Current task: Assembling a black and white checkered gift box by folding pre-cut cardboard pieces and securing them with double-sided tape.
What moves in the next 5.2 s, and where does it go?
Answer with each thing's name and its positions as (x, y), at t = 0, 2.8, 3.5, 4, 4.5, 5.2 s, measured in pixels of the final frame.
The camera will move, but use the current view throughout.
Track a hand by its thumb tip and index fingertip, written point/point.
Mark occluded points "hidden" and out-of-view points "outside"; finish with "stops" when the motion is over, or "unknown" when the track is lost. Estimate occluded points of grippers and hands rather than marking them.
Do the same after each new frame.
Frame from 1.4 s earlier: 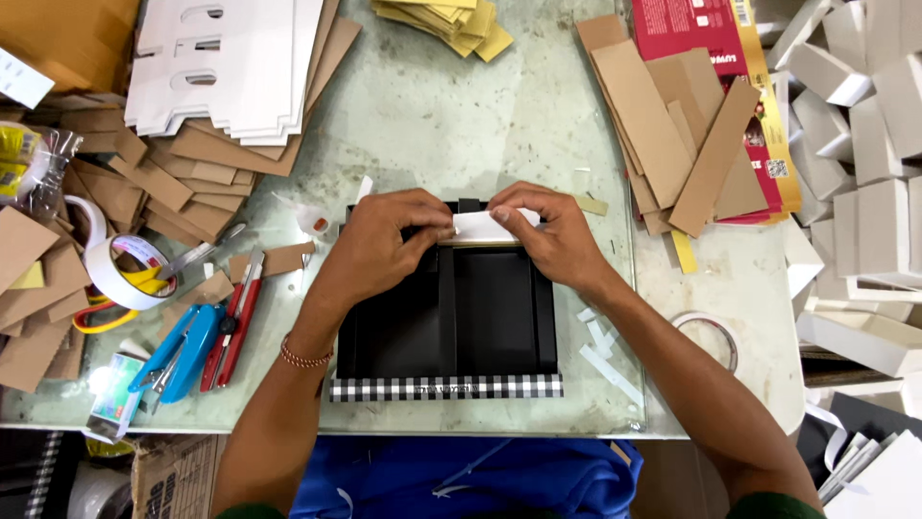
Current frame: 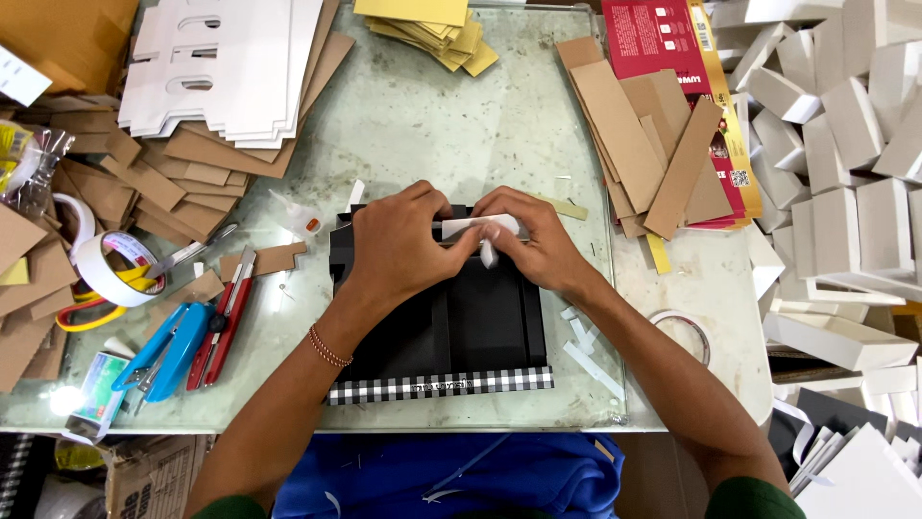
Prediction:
black gift box with checkered trim and ribbon handle: (439, 306) (417, 342) (419, 339) (412, 317) (435, 305) (438, 314)
white tape backing strip: (486, 235) hidden hidden (514, 496) (476, 482) (476, 482)
left hand: (481, 231)/(448, 225) (373, 249)/(382, 236) (367, 243)/(377, 231) (355, 238)/(360, 227) (411, 236)/(380, 211) (406, 263)/(398, 250)

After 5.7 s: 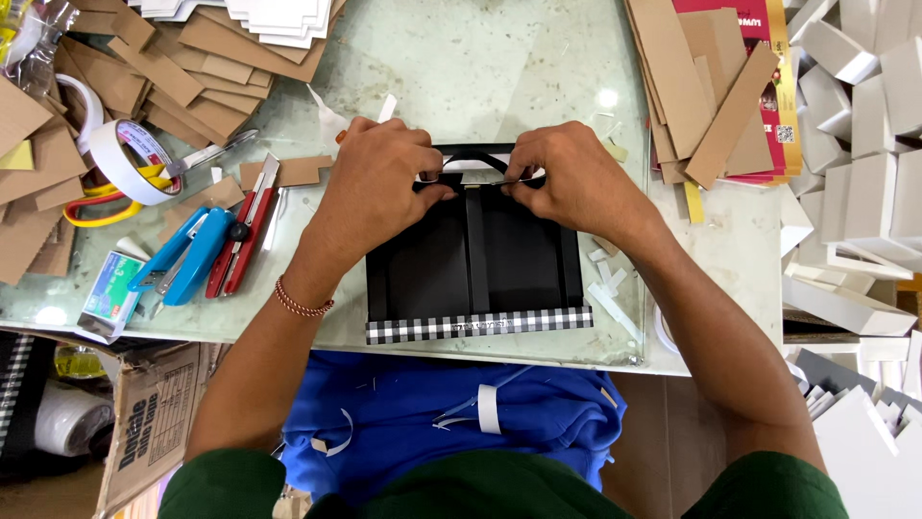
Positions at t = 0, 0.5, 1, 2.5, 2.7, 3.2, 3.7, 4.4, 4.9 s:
left hand: (445, 195)/(431, 188) (447, 192)/(437, 182) (414, 195)/(412, 180) (360, 187)/(385, 158) (357, 203)/(371, 165) (385, 216)/(374, 172) (377, 217)/(376, 178) (379, 210)/(372, 169) (382, 225)/(377, 165)
right hand: (512, 189)/(506, 187) (514, 190)/(513, 189) (544, 190)/(539, 188) (500, 200)/(506, 173) (491, 198)/(505, 182) (496, 206)/(509, 177) (498, 203)/(510, 184) (495, 211)/(513, 190) (518, 213)/(511, 176)

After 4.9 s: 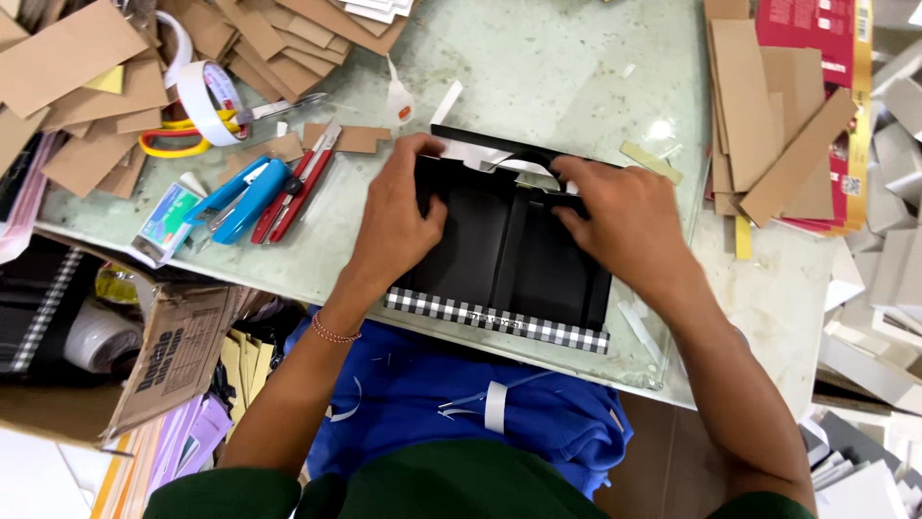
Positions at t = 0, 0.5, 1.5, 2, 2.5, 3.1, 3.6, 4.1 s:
black gift box with checkered trim and ribbon handle: (507, 242) (508, 244) (507, 246) (508, 248) (509, 249) (522, 250) (564, 178) (569, 168)
left hand: (432, 203)/(440, 143) (453, 185)/(460, 164) (456, 183)/(457, 166) (465, 187)/(457, 171) (470, 184)/(479, 177) (445, 171)/(455, 172) (446, 166)/(463, 175) (515, 209)/(508, 155)
right hand: (566, 215)/(567, 177) (617, 221)/(617, 204) (599, 217)/(612, 206) (601, 222)/(610, 208) (602, 222)/(609, 211) (634, 215)/(624, 205) (668, 222)/(658, 206) (617, 229)/(643, 195)

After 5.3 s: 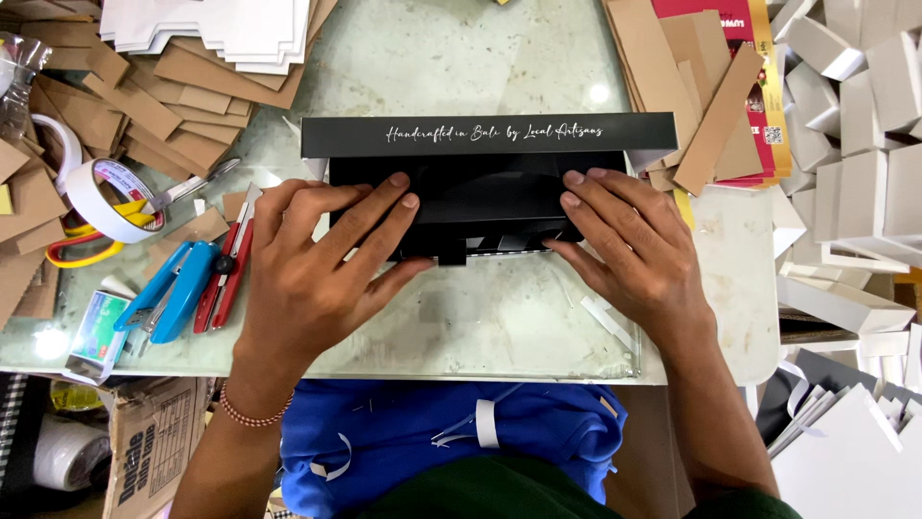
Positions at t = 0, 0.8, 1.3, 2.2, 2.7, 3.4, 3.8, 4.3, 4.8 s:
left hand: (439, 246)/(412, 201) (416, 192)/(433, 203) (447, 226)/(432, 198) (377, 196)/(395, 197) (456, 262)/(463, 193) (488, 256)/(452, 179) (486, 249)/(441, 175) (465, 262)/(429, 218) (457, 271)/(433, 209)
right hand: (545, 231)/(565, 199) (563, 216)/(563, 197) (500, 248)/(531, 206) (523, 214)/(530, 196) (491, 247)/(552, 175) (488, 254)/(539, 184) (489, 242)/(535, 176) (504, 252)/(529, 201) (512, 252)/(536, 206)

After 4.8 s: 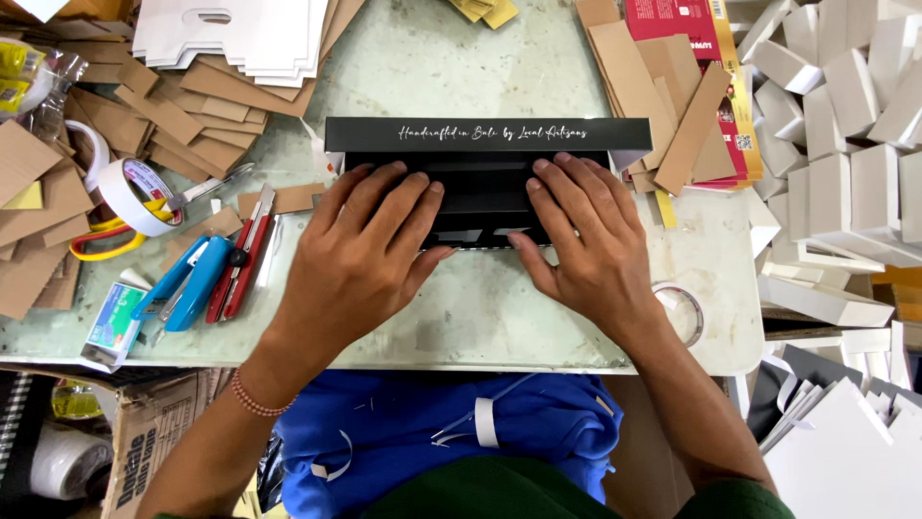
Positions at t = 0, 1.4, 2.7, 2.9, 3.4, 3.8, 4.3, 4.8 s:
black gift box with checkered trim and ribbon handle: (486, 182) (483, 190) (478, 197) (477, 199) (478, 190) (477, 183) (476, 180) (485, 186)
left hand: (458, 242)/(437, 186) (473, 229)/(461, 184) (467, 229)/(426, 183) (485, 236)/(445, 177) (466, 217)/(462, 181) (447, 202)/(462, 184) (462, 222)/(462, 185) (397, 212)/(403, 161)
right hand: (507, 228)/(528, 186) (531, 215)/(541, 192) (511, 228)/(509, 183) (509, 228)/(514, 187) (500, 217)/(514, 176) (503, 221)/(511, 179) (499, 223)/(511, 178) (571, 216)/(574, 177)

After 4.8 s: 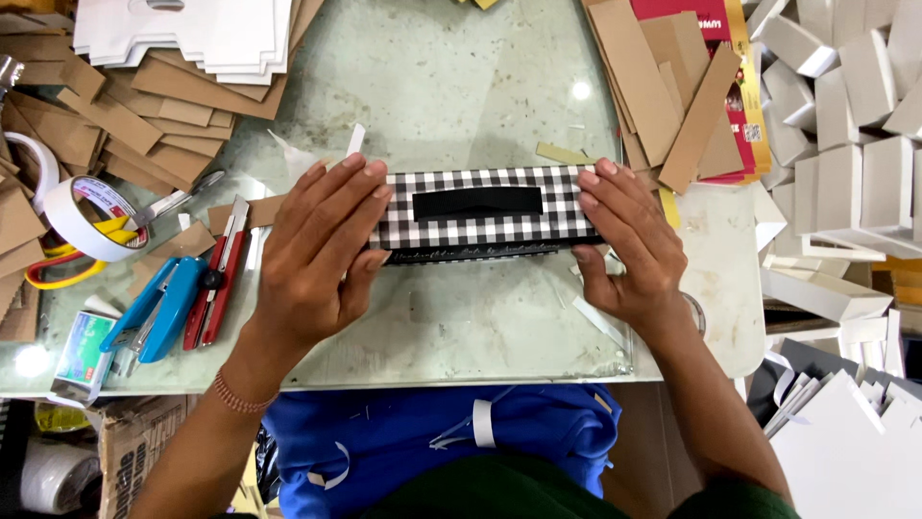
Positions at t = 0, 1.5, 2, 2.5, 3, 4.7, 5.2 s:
black gift box with checkered trim and ribbon handle: (483, 213) (488, 220) (486, 205) (486, 210) (479, 220) hidden (393, 192)
left hand: (385, 249)/(390, 190) (410, 267)/(360, 202) (420, 237)/(405, 201) (460, 188)/(461, 199) (470, 170)/(517, 149) unknown
right hand: (577, 242)/(580, 197) (553, 261)/(613, 185) (582, 231)/(583, 214) (579, 224)/(569, 223) (566, 228)/(558, 231) (533, 226)/(580, 141) (501, 213)/(536, 140)

